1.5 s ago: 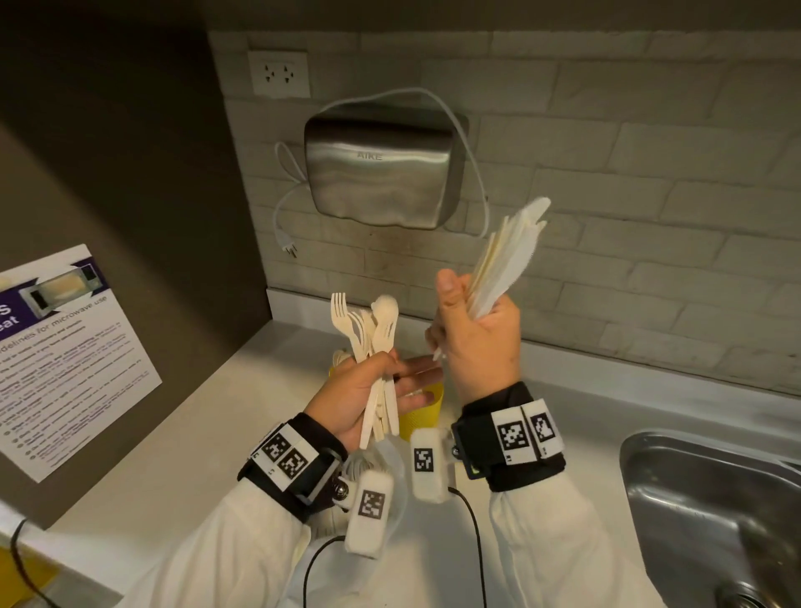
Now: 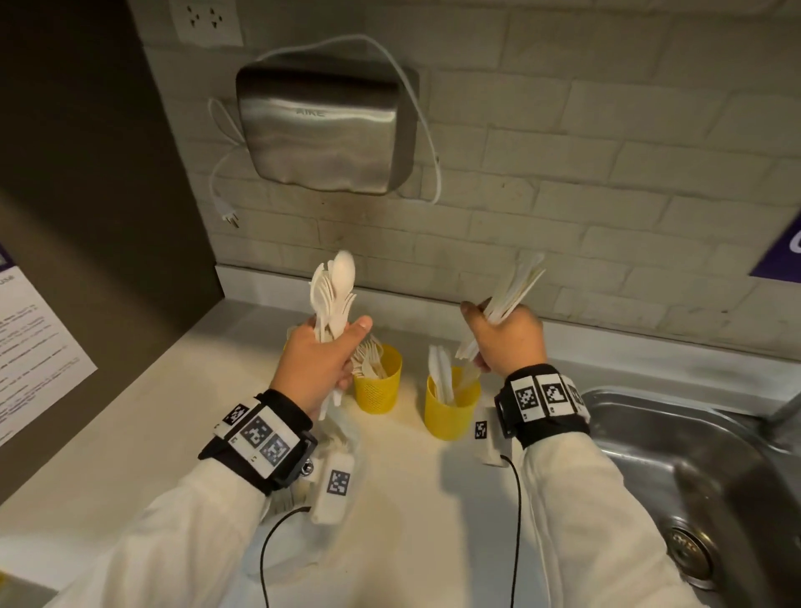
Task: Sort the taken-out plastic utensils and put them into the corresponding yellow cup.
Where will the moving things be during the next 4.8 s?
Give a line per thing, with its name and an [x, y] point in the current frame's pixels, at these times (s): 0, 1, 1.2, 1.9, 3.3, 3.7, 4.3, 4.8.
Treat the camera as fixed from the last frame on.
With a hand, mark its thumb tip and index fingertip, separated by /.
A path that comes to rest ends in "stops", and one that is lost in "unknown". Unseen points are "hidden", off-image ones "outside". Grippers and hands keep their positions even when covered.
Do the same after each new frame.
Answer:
bunch of white plastic knives: [503, 305] [438, 381] stops
small bunch of plastic forks and spoons: [332, 320] [325, 350] [297, 366] [311, 334] [316, 316] [328, 319] [336, 331] [364, 343]
white plastic spoons: [342, 276] [341, 307] [307, 320] [338, 310] [418, 245] [390, 267] [518, 232] [474, 339]
white plastic knife: hidden hidden hidden hidden [333, 295] [345, 297] [433, 271] hidden
left hand: [364, 321]/[352, 333] [375, 363]/[359, 372] [360, 375]/[336, 385] [346, 343]/[339, 331] [358, 332]/[334, 346] [365, 341]/[349, 347] [367, 348]/[356, 354] [395, 363]/[380, 367]
right hand: [467, 302]/[476, 335] [387, 313]/[386, 322] [337, 322]/[346, 314] [332, 316]/[336, 300] [375, 243]/[381, 249] [353, 275]/[357, 283] [484, 214]/[482, 222] [462, 334]/[466, 340]

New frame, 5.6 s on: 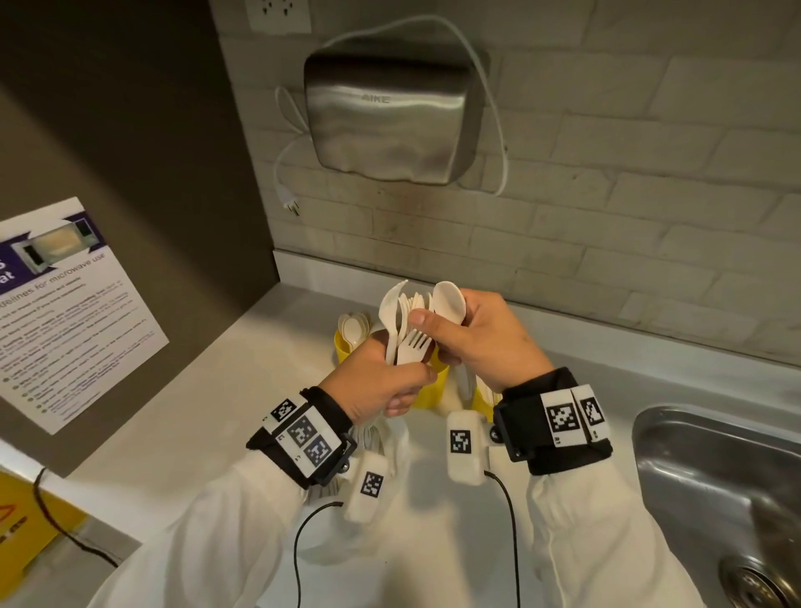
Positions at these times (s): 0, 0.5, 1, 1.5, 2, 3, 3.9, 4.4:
small bunch of plastic forks and spoons: [404, 338] [383, 337] [348, 330] [332, 322] [342, 323] [294, 299] [294, 311] [339, 329]
white plastic spoons: [448, 305] [430, 298] [397, 297] [390, 283] [407, 268] [347, 345] [355, 337] [377, 308]
left hand: [434, 374]/[435, 371] [408, 362]/[401, 364] [376, 360]/[372, 354] [359, 347]/[368, 344] [365, 347]/[378, 355] [317, 282]/[327, 296] [331, 295]/[319, 318] [361, 357]/[371, 331]
right hand: [413, 312]/[420, 327] [397, 300]/[410, 326] [376, 303]/[377, 327] [370, 290]/[363, 304] [403, 265]/[382, 275] [317, 350]/[322, 348] [319, 342]/[337, 341] [338, 319]/[351, 315]

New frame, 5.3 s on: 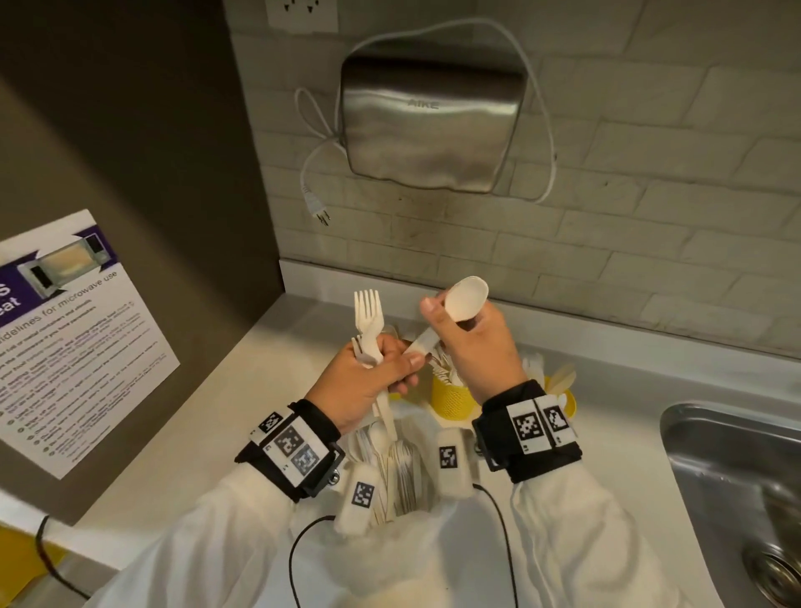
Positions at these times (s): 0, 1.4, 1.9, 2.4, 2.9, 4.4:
small bunch of plastic forks and spoons: [372, 350] [338, 329] [343, 325] [359, 315] [350, 318] [509, 326]
left hand: [415, 359]/[397, 373] [374, 331]/[354, 342] [375, 321]/[367, 340] [376, 318]/[378, 329] [371, 339]/[367, 349] [474, 416]/[473, 387]
right hand: [426, 302]/[434, 319] [375, 291]/[358, 276] [376, 285]/[379, 284] [385, 273]/[375, 269] [352, 309]/[352, 303] [501, 296]/[507, 311]

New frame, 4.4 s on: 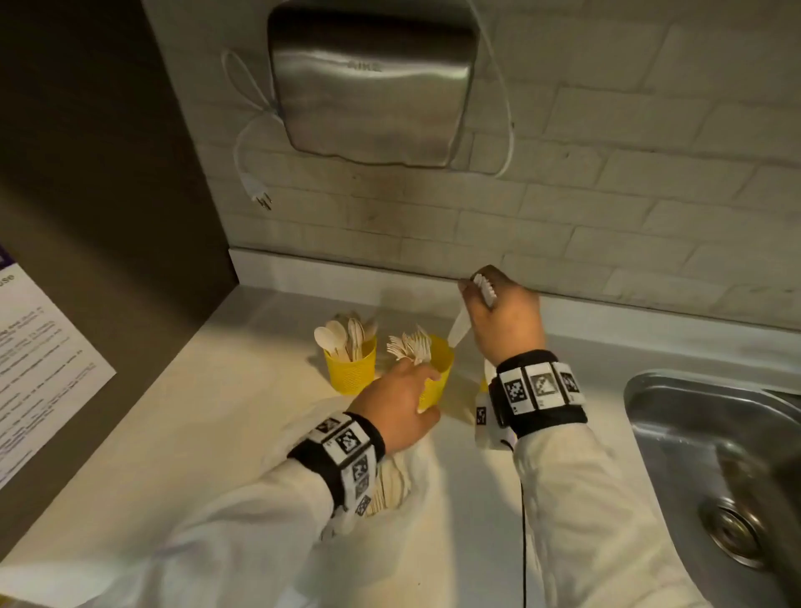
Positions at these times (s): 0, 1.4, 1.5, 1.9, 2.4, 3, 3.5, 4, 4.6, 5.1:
left hand: [439, 407]/[439, 375] [335, 507]/[326, 499] [335, 508]/[318, 484] [355, 486]/[308, 453] [350, 499]/[299, 442] [337, 499]/[297, 455] [336, 491]/[312, 466] [340, 478]/[325, 477] [359, 485]/[347, 486] [373, 481]/[358, 470]
right hand: [462, 280]/[469, 295] [369, 470]/[378, 459] [377, 477]/[392, 453] [366, 478]/[387, 448] [364, 486]/[398, 447] [358, 497]/[399, 436] [350, 483]/[401, 430] [368, 455]/[395, 434] [359, 479]/[378, 443] [386, 480]/[379, 444]

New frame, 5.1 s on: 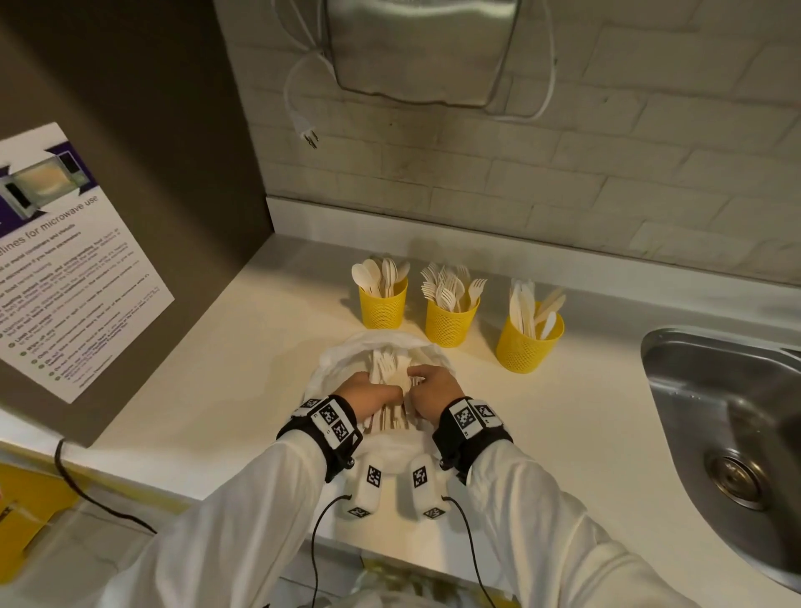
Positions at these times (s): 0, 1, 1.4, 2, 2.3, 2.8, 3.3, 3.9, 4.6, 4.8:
large bunch of mixed plastic utensils: [390, 387] [389, 386] [385, 384] [387, 370] [394, 372] [397, 371] [374, 302] [362, 258] [349, 217] [352, 209]
white plastic bag: [382, 417] [382, 417] [382, 417] [383, 397] [381, 390] [373, 400] stops
left hand: [404, 399]/[389, 394] [396, 406]/[383, 402] [388, 418]/[390, 406] [401, 399]/[401, 388] [411, 408]/[411, 386] [413, 396]/[412, 380] [408, 313]/[400, 301] [408, 303]/[407, 265] [397, 227]/[388, 209] [391, 224]/[389, 204]
right hand: [415, 401]/[408, 373] [426, 389]/[410, 386] [420, 378]/[414, 373] [401, 338]/[422, 338] [404, 326]/[401, 342] [403, 328]/[385, 324] [415, 313]/[406, 302] [379, 345]/[369, 334] [383, 315]/[359, 307] [394, 307]/[368, 301]

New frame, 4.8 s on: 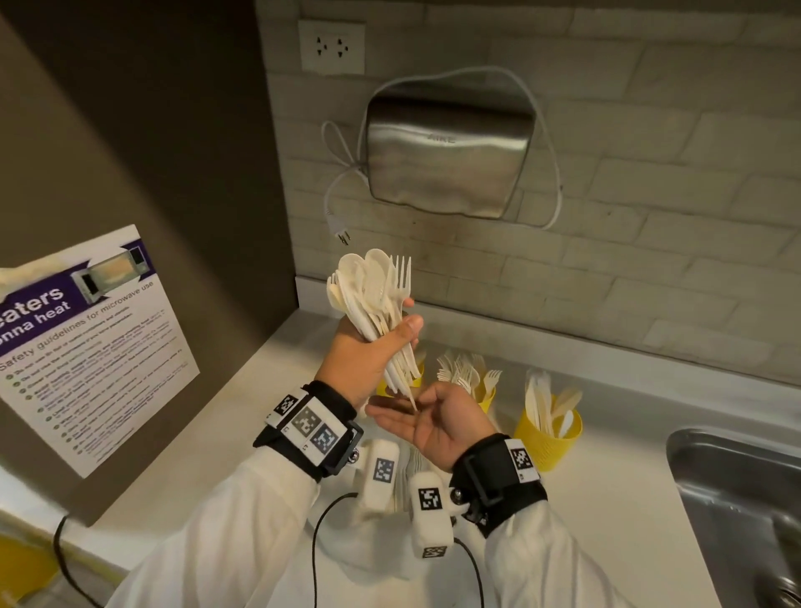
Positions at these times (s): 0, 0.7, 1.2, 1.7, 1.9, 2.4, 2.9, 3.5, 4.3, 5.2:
large bunch of mixed plastic utensils: [379, 315] [392, 341] [412, 334] [434, 335] [434, 337] [424, 335] [441, 327] [439, 322] [443, 342] [446, 327]
white plastic fork: hidden [426, 331] [438, 324] [466, 343] [469, 346] [465, 348] [473, 326] [471, 314] [544, 254] [525, 281]
left hand: [413, 324]/[411, 307] [431, 358]/[425, 338] [447, 347]/[448, 345] [464, 372]/[472, 343] [465, 360]/[453, 342] [452, 358]/[440, 336] [440, 351]/[442, 335] [454, 353]/[449, 363] [471, 379]/[467, 377] [477, 351]/[477, 351]
right hand: [411, 400]/[386, 392] [441, 348]/[403, 344] [466, 349]/[439, 357] [457, 354]/[452, 303] [465, 357]/[459, 298] [502, 358]/[482, 316] [502, 330]/[503, 318] [485, 321]/[490, 304] [580, 247]/[583, 237] [501, 297]/[503, 310]

